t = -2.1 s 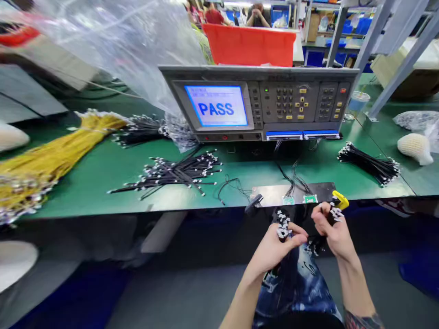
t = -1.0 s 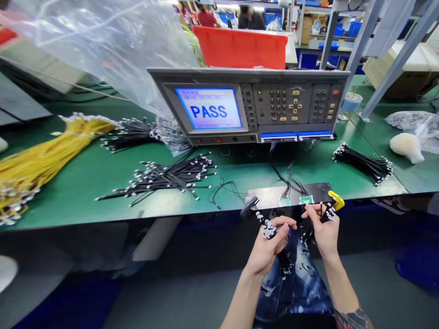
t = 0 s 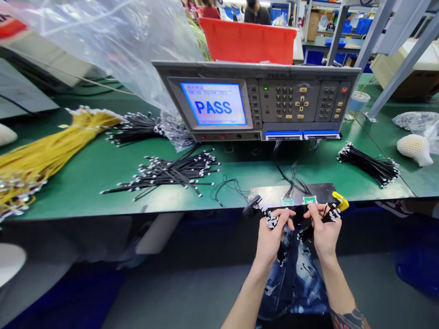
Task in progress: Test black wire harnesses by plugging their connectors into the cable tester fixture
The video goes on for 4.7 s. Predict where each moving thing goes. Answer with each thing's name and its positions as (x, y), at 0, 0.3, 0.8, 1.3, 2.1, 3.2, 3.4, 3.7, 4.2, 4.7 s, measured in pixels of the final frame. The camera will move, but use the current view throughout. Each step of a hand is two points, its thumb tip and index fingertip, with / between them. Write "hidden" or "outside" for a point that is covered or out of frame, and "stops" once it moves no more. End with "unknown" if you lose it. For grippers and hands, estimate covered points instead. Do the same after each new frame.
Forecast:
bundle of black wire harnesses with white connectors: (276, 230) (278, 227) (277, 224) (277, 234) (295, 257) (277, 250) (269, 249) (273, 245) (278, 236) (281, 234)
bundle of black wire harnesses with white connectors: (324, 222) (325, 222) (325, 220) (319, 222) (320, 243) (338, 232) (337, 230) (330, 226) (321, 225) (320, 222)
left hand: (292, 208)/(295, 216) (293, 206)/(295, 214) (294, 203)/(295, 212) (298, 214)/(297, 227) (318, 257)/(311, 267) (292, 226)/(296, 233) (285, 225)/(283, 226) (275, 222)/(278, 223) (299, 213)/(296, 218) (296, 210)/(299, 216)
right hand: (311, 203)/(309, 210) (311, 204)/(310, 210) (315, 204)/(309, 213) (310, 205)/(308, 218) (296, 246)/(291, 245) (341, 210)/(328, 209) (338, 206)/(326, 207) (318, 208)/(310, 209) (309, 207)/(302, 212) (310, 205)/(305, 212)

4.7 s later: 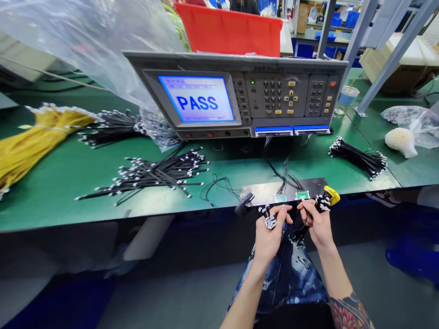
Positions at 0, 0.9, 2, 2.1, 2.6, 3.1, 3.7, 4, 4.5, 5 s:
bundle of black wire harnesses with white connectors: (274, 230) (278, 235) (273, 236) (273, 236) (278, 252) (287, 249) (277, 239) (267, 243) (275, 238) (276, 234)
bundle of black wire harnesses with white connectors: (313, 217) (313, 216) (313, 219) (312, 218) (331, 224) (316, 226) (331, 219) (333, 218) (316, 215) (314, 216)
left hand: (288, 207)/(291, 212) (287, 203)/(290, 208) (286, 205)/(287, 210) (288, 208)/(287, 215) (300, 230)/(301, 242) (313, 241)/(317, 253) (296, 219)/(300, 228) (282, 223)/(282, 220) (291, 214)/(291, 224) (292, 214)/(293, 216)
right hand: (302, 201)/(298, 208) (303, 199)/(297, 205) (304, 201)/(297, 206) (303, 200)/(296, 207) (333, 201)/(328, 211) (296, 219)/(291, 219) (329, 199)/(323, 205) (325, 199)/(319, 207) (304, 200)/(300, 206) (303, 199)/(300, 209)

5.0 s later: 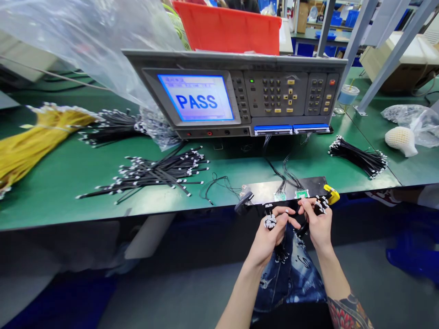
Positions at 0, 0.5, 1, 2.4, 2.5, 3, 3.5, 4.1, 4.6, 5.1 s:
bundle of black wire harnesses with white connectors: (275, 233) (273, 230) (274, 229) (272, 239) (278, 246) (280, 240) (262, 243) (272, 234) (272, 227) (269, 224)
bundle of black wire harnesses with white connectors: (313, 215) (312, 214) (313, 214) (328, 221) (329, 220) (323, 220) (316, 218) (314, 215) stops
left hand: (291, 213)/(293, 215) (287, 203)/(290, 207) (283, 201)/(288, 210) (296, 220)/(299, 223) (306, 231)/(307, 237) (299, 220)/(308, 233) (273, 219)/(276, 216) (287, 209)/(291, 216) (281, 201)/(286, 208) (283, 202)/(288, 210)
right hand: (303, 198)/(299, 208) (302, 197)/(299, 207) (303, 197)/(298, 205) (329, 200)/(324, 214) (325, 204)/(321, 211) (310, 204)/(307, 208) (305, 200)/(303, 207) (302, 199)/(299, 206) stops

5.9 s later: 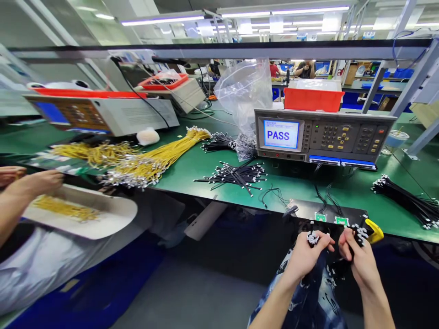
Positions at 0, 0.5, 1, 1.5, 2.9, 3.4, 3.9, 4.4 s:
bundle of black wire harnesses with white connectors: (313, 249) (317, 253) (320, 258) (315, 251) (311, 242) (310, 239) (311, 236) (309, 243)
bundle of black wire harnesses with white connectors: (354, 245) (349, 253) (358, 246) (361, 247) (352, 242) stops
right hand: (347, 228)/(341, 242) (330, 241)/(327, 247) (341, 232)/(329, 229) (356, 226)/(346, 226) (342, 222)/(337, 231) (342, 221)/(336, 228) (342, 222)/(336, 228) (345, 223)/(341, 238)

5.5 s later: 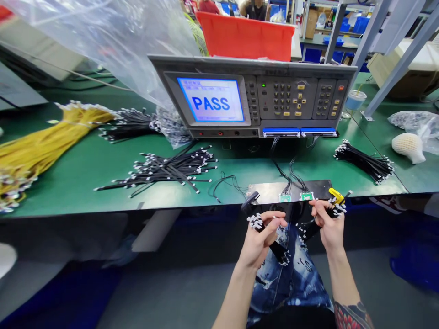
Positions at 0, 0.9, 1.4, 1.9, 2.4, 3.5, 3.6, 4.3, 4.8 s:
bundle of black wire harnesses with white connectors: (270, 239) (276, 230) (276, 227) (276, 228) (277, 227) (279, 239) (274, 235) (277, 232) (275, 230)
left hand: (282, 218)/(284, 217) (290, 205)/(293, 212) (289, 203)/(292, 210) (289, 201)/(292, 212) (290, 200)/(291, 211) (299, 222)/(305, 227) (293, 217)/(295, 219) (292, 208)/(293, 216) (291, 205)/(292, 212)
right hand: (317, 201)/(311, 203) (306, 200)/(302, 205) (306, 202)/(302, 205) (306, 201)/(303, 205) (306, 200)/(301, 207) (329, 199)/(323, 205) (338, 196)/(331, 203) (308, 200)/(307, 206) (308, 200)/(307, 206)

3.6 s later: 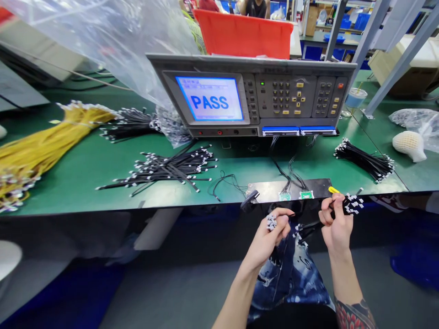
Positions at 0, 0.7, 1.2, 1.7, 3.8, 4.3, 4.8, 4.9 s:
bundle of black wire harnesses with white connectors: (274, 234) (276, 231) (275, 228) (275, 226) hidden hidden (247, 258) (259, 280)
bundle of black wire harnesses with white connectors: (331, 216) (319, 216) (318, 216) (318, 216) (333, 235) (336, 239) (340, 242) (339, 244)
left hand: (292, 216)/(294, 218) (291, 207)/(292, 215) (291, 204)/(291, 211) (288, 202)/(291, 209) unknown
right hand: (337, 195)/(330, 202) (307, 199)/(306, 205) (307, 199)/(306, 205) (307, 198)/(307, 204) (326, 221)/(336, 234) unknown

